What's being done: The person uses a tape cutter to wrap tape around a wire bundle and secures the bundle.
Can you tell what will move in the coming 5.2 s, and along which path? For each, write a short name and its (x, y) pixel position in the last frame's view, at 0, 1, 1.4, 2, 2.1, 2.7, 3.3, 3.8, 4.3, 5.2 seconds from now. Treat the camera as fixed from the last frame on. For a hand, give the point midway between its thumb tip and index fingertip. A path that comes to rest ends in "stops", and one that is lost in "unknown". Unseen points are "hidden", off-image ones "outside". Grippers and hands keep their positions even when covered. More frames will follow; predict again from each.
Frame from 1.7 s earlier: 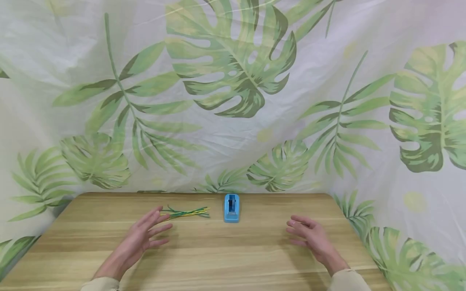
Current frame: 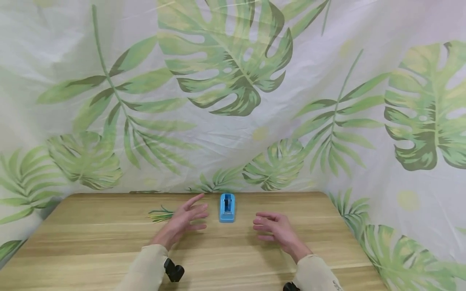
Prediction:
left hand: (197, 199) (213, 200) (210, 199) (214, 200) stops
right hand: (249, 215) (231, 211) (225, 210) (222, 209) stops

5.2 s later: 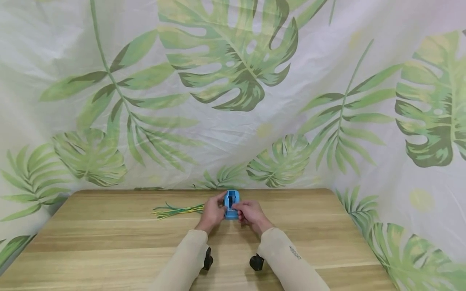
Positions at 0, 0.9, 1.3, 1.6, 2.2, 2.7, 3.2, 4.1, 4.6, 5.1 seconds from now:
right hand: (225, 206) (224, 206) (225, 206) (224, 205) (224, 207) (224, 209) (223, 210) (223, 213) stops

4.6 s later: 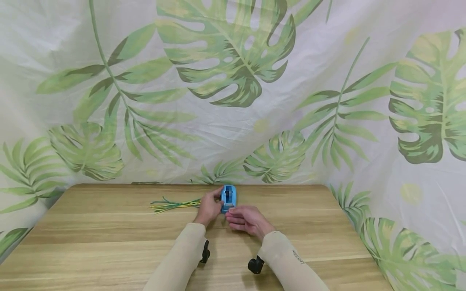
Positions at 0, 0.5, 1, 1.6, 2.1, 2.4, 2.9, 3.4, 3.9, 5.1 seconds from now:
right hand: (220, 210) (220, 211) (220, 212) (221, 213) (220, 214) (221, 215) (221, 216) (221, 217) (221, 219) (221, 224)

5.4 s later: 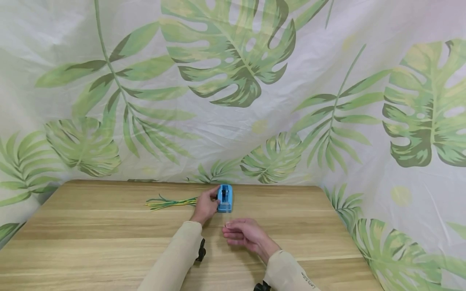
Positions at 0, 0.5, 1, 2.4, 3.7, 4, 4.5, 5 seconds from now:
right hand: (217, 224) (217, 226) (216, 229) (217, 233) (216, 239) stops

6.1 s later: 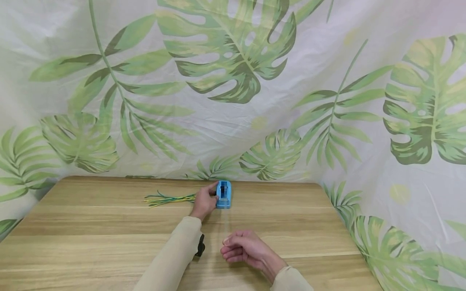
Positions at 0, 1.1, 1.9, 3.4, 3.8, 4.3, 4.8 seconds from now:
left hand: (210, 188) (210, 188) (210, 189) (168, 194) (167, 197) (166, 198) (166, 202)

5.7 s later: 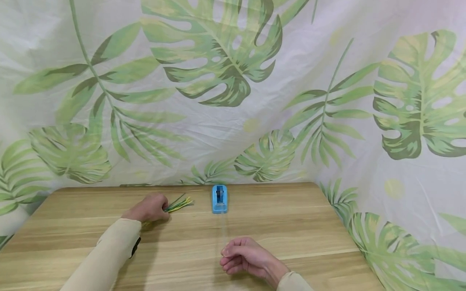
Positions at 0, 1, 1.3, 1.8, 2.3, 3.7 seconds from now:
green and yellow wire bundle: (168, 209) (167, 209) (168, 209) (168, 211) (167, 212) (181, 217)
left hand: (157, 213) (159, 213) (161, 212) (160, 215) (161, 215) (175, 218)

